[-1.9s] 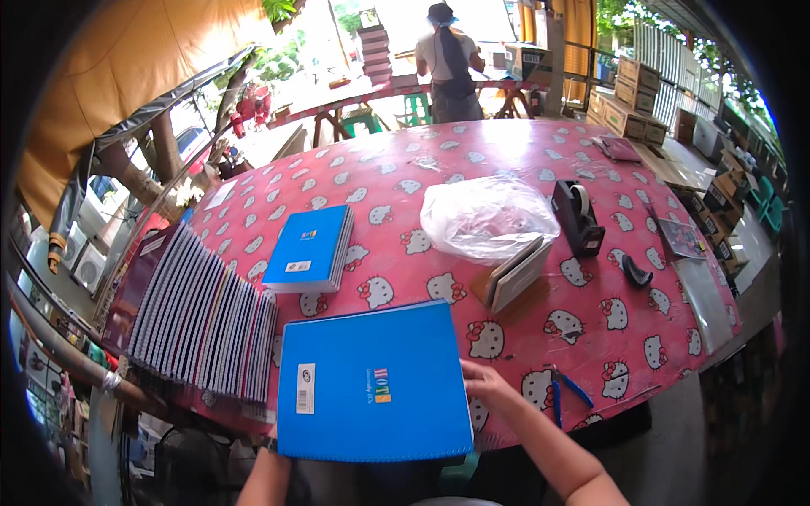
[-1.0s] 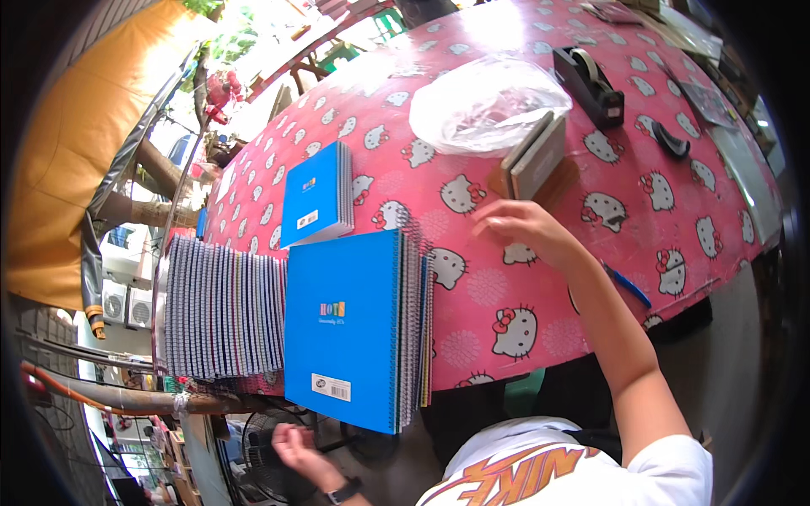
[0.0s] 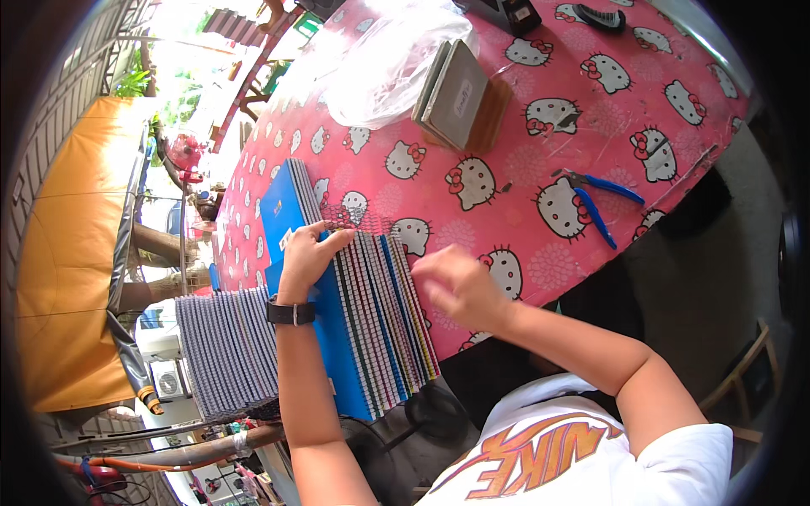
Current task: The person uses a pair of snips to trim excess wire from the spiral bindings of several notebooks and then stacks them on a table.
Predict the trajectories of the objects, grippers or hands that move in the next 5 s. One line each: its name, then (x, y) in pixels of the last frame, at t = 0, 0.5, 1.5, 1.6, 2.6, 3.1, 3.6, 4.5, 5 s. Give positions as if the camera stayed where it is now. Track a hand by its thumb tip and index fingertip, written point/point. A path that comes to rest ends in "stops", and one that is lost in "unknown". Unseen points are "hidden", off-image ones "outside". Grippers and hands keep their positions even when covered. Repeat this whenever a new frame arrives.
blue-handled snips: (592, 197) (586, 196) (361, 261) (359, 259) (363, 251) (365, 217) stops
left hand: (349, 229)/(341, 234) (340, 224)/(346, 231) (333, 203)/(348, 230) (332, 202)/(348, 230) (335, 202)/(335, 222) (330, 208)/(329, 216) (336, 207)/(333, 211) (330, 203)/(326, 210) (346, 215)/(334, 214)
right hand: (428, 290)/(419, 271) (587, 230)/(602, 169) (377, 263)/(352, 280) (371, 259)/(355, 280) (371, 261)/(368, 278) (396, 229)/(386, 200) (393, 225)/(382, 194) (394, 213)/(389, 190) (399, 223)/(383, 198)

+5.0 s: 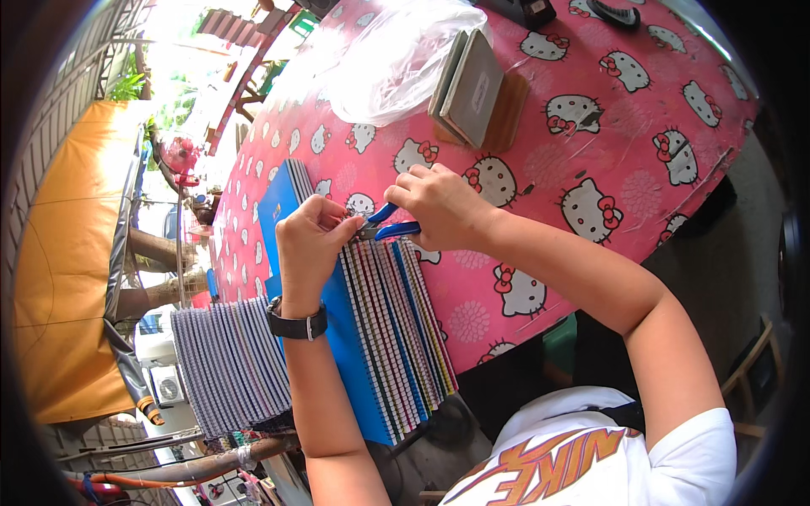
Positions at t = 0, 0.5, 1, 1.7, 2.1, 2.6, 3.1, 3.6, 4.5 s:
blue-handled snips: (385, 224) (384, 226) (393, 215) (389, 227) (395, 222) (394, 228) (407, 225) (469, 303) (581, 71)
left hand: (357, 219)/(343, 218) (358, 218)/(342, 215) (341, 207)/(329, 205) (362, 215)/(359, 208) (361, 215)/(357, 210) (366, 216)/(360, 209) (366, 211)/(361, 211) (365, 215)/(356, 211) (356, 46)/(341, 22)
right hand: (413, 227)/(397, 200) (409, 226)/(398, 203) (415, 219)/(406, 192) (412, 223)/(408, 212) (421, 226)/(407, 199) (415, 225)/(416, 213) (432, 232)/(421, 204) (475, 288)/(468, 280) (569, 67)/(574, 57)

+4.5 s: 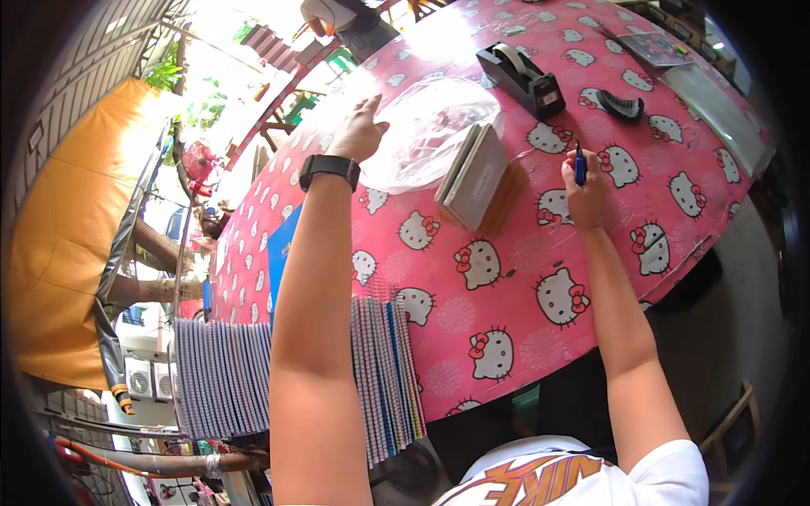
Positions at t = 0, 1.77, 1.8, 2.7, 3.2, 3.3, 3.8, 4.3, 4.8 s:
blue-handled snips: (580, 164) (398, 290) (398, 290) (404, 288) (405, 290) (408, 285) (400, 294) (407, 292) (407, 294)
left hand: (388, 120)/(379, 92) (379, 273)/(365, 276) (378, 273)/(364, 276) (380, 282)/(376, 271) (372, 273)/(372, 267) (368, 267)/(372, 267) (385, 284)/(378, 279) stops
right hand: (569, 160)/(575, 151) (411, 289)/(415, 281) (412, 289)/(416, 281) (419, 290)/(413, 273) (421, 295)/(420, 283) (428, 287)/(421, 273) (419, 294)/(417, 284) stops

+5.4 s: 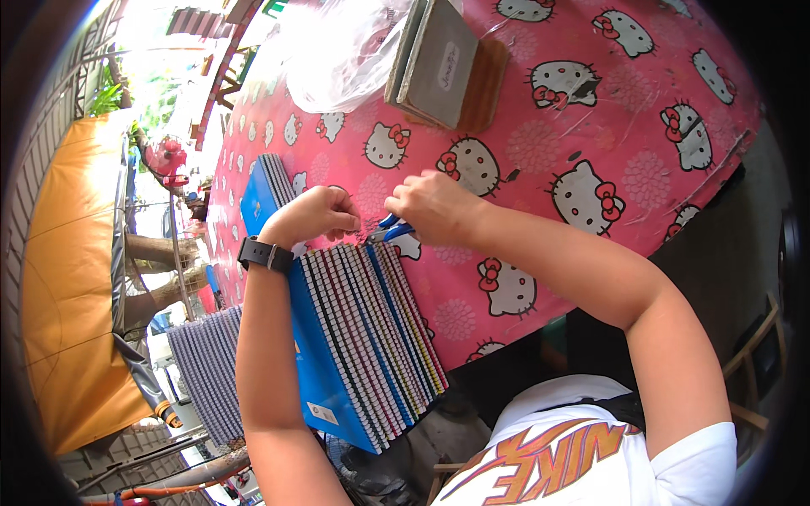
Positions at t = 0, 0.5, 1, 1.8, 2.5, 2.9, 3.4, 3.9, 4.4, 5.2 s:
blue-handled snips: (390, 228) (391, 224) (387, 231) (395, 226) (401, 217) (414, 180) (410, 172) (400, 177) (401, 178) (389, 230)
left hand: (357, 224)/(352, 224) (364, 222)/(356, 221) (366, 220)/(357, 217) (368, 227)/(373, 224) (359, 217)/(359, 213) (292, 117)/(286, 110) (377, 224)/(371, 224) (417, 279)/(412, 280) (340, 164)/(317, 162) (376, 227)/(360, 238)
right hand: (413, 226)/(406, 214) (419, 219)/(404, 205) (408, 224)/(402, 215) (420, 216)/(406, 205) (421, 204)/(413, 197) (432, 177)/(426, 163) (432, 171)/(428, 164) (423, 175)/(421, 166) (426, 179)/(422, 168) (413, 219)/(404, 212)

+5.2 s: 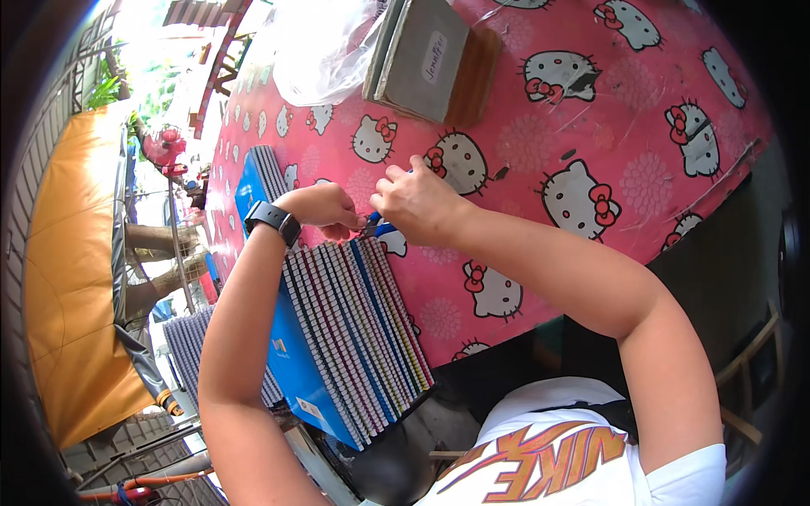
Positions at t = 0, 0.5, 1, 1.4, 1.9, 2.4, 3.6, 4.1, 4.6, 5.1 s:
blue-handled snips: (377, 225) (380, 225) (380, 225) (380, 228) (379, 227) (379, 230) (406, 219) (426, 216) (436, 187) (462, 202)
left hand: (364, 222)/(349, 232) (365, 220)/(351, 231) (363, 217)/(357, 226) (367, 221)/(355, 227) (367, 220)/(359, 227) (367, 220)/(362, 221) (380, 216)/(367, 214) (300, 62)/(287, 61) (213, 360)/(195, 341) (307, 432)/(268, 410)
right hand: (402, 214)/(392, 206) (401, 216)/(399, 212) (394, 211)/(393, 205) (398, 220)/(401, 219) (393, 210)/(393, 202) (398, 218)/(402, 217) (426, 205)/(424, 199) (448, 215)/(437, 200) (446, 204)/(435, 175) (448, 159)/(437, 178)

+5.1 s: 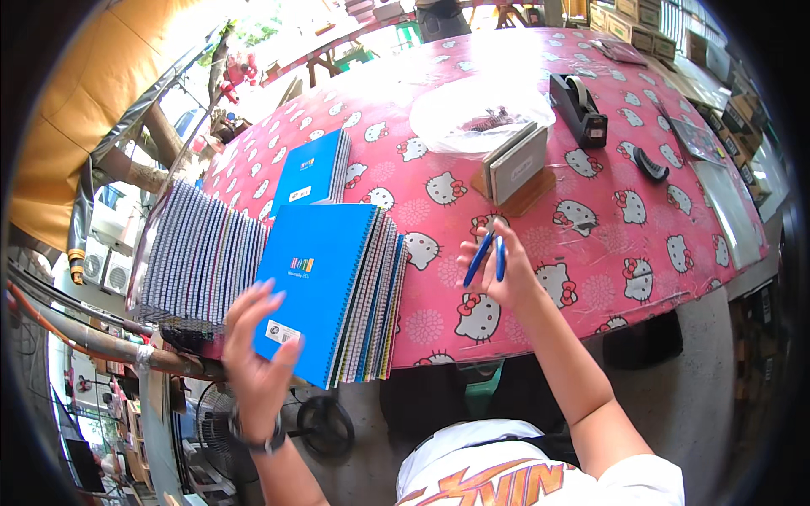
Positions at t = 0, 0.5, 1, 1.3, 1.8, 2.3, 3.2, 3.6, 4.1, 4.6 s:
blue-handled snips: (487, 253) (454, 268) (404, 208) (398, 209) (407, 215) (402, 213) (411, 238) (404, 214) (412, 224) (408, 219)
left hand: (301, 338)/(275, 297) (376, 231)/(369, 205) stops
right hand: (498, 222)/(479, 232) (446, 287)/(441, 268) (414, 226)/(409, 196) (409, 225)/(402, 198) (409, 232)/(410, 208) (412, 230)/(415, 207) (393, 233)/(398, 234) (410, 232)/(416, 209) (402, 238)/(412, 232) (414, 237)/(423, 220)

